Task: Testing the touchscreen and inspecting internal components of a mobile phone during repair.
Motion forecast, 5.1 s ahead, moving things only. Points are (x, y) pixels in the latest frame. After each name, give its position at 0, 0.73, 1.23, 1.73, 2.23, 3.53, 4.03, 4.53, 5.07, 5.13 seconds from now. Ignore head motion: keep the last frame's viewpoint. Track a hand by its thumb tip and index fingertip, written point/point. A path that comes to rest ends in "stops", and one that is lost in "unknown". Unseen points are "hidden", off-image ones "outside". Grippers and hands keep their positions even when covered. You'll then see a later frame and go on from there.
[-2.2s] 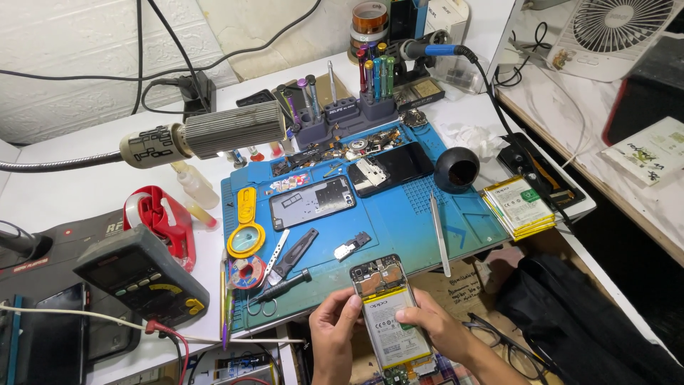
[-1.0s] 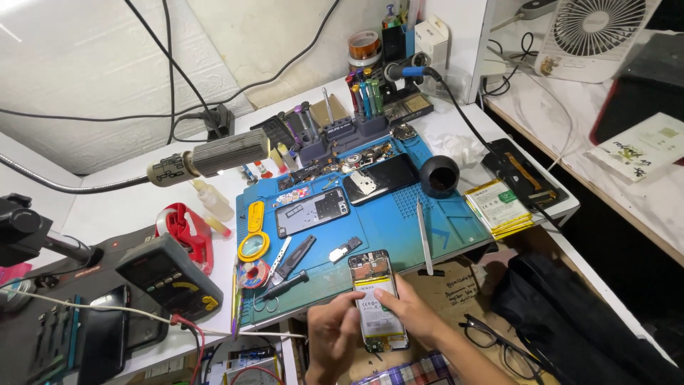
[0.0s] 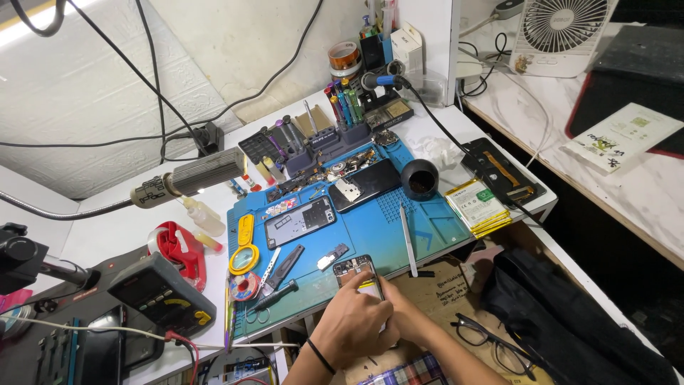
opened smartphone with exposed battery: (362, 287) (357, 278) (347, 284) (361, 297) (368, 305) (371, 291) (366, 298) (362, 305) (356, 314) (355, 315)
flat black pry tool: (284, 267) (284, 267) (284, 267) (284, 267) (290, 262) (320, 298) (306, 305) (309, 307) (302, 309) (302, 309)
left hand: (388, 321)/(374, 331) (380, 304)/(367, 318) (410, 257)/(407, 262) (385, 286)/(397, 263) (288, 278)/(276, 276) (329, 290)/(323, 269) (318, 290)/(315, 273) (322, 291)/(313, 277) (314, 291)/(310, 284) (313, 291)/(309, 284)
right hand: (365, 295)/(371, 271) (361, 302)/(377, 277) (350, 311)/(367, 282) (351, 301)/(361, 276) (362, 299)/(359, 292) (368, 282)/(364, 272) (361, 287)/(358, 278) (359, 297)/(356, 288) (353, 306)/(351, 298) (353, 308)/(350, 301)

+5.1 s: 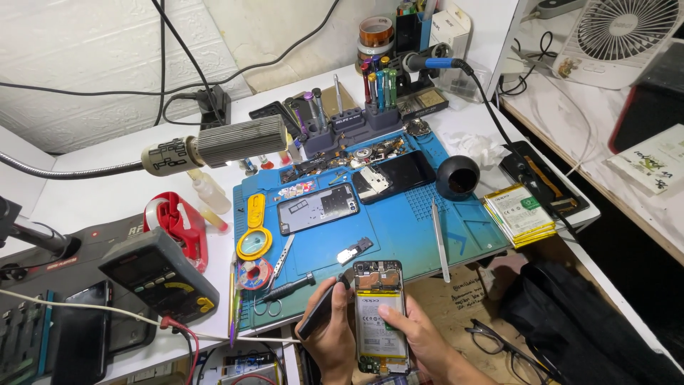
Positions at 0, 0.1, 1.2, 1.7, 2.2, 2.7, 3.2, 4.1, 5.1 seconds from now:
flat black pry tool: (323, 306) (323, 306) (332, 312) (339, 323) (320, 302) (328, 310) (326, 308) (369, 326) (387, 359)
left hand: (341, 289)/(335, 280) (340, 289)/(334, 280) (343, 293)/(337, 285) (352, 294)/(345, 286) (335, 286)/(334, 277) (345, 287)/(343, 283) (344, 287)/(342, 284) (372, 311)/(384, 286) (401, 336)/(381, 358)
right hand: (380, 308)/(373, 298) (380, 310)/(373, 301) (373, 319)/(365, 299) (371, 323)/(358, 307) (380, 319)/(371, 301) (382, 315)/(372, 302) (384, 312)/(376, 299) (386, 308)/(374, 284) (389, 309)/(376, 286)

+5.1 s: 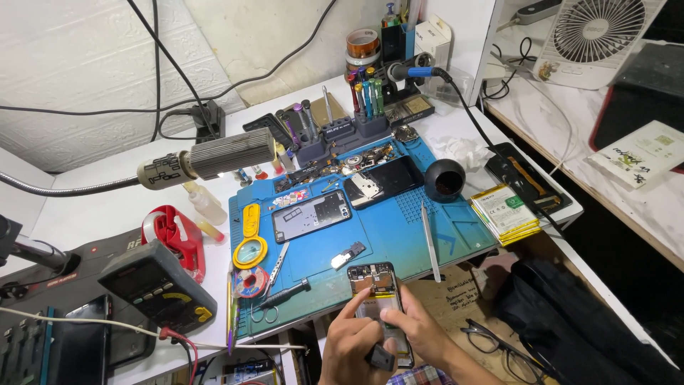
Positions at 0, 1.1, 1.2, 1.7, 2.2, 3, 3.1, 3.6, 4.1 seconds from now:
opened smartphone with exposed battery: (381, 314) (378, 311) (378, 311) (376, 313) (377, 312) (395, 282) (394, 278) (388, 262) (394, 256)
flat black pry tool: (379, 357) (390, 352) (390, 352) (390, 350) (387, 345) (340, 309) (340, 307) (332, 294) (321, 274)
left hand: (392, 335)/(375, 357) (407, 334)/(382, 351) (407, 334)/(383, 350) (404, 334)/(381, 350) (400, 330)/(377, 345) (381, 324)/(353, 326) (380, 321)/(352, 324) (369, 302)/(347, 312) (336, 275)/(328, 280)
right hand: (383, 310)/(371, 289) (380, 310)/(369, 283) (379, 311)/(369, 283) (378, 313)/(364, 285) (378, 312)/(365, 284) (398, 275)/(398, 257) (401, 271)/(396, 254) (498, 240)/(466, 275) (629, 250)/(575, 255)

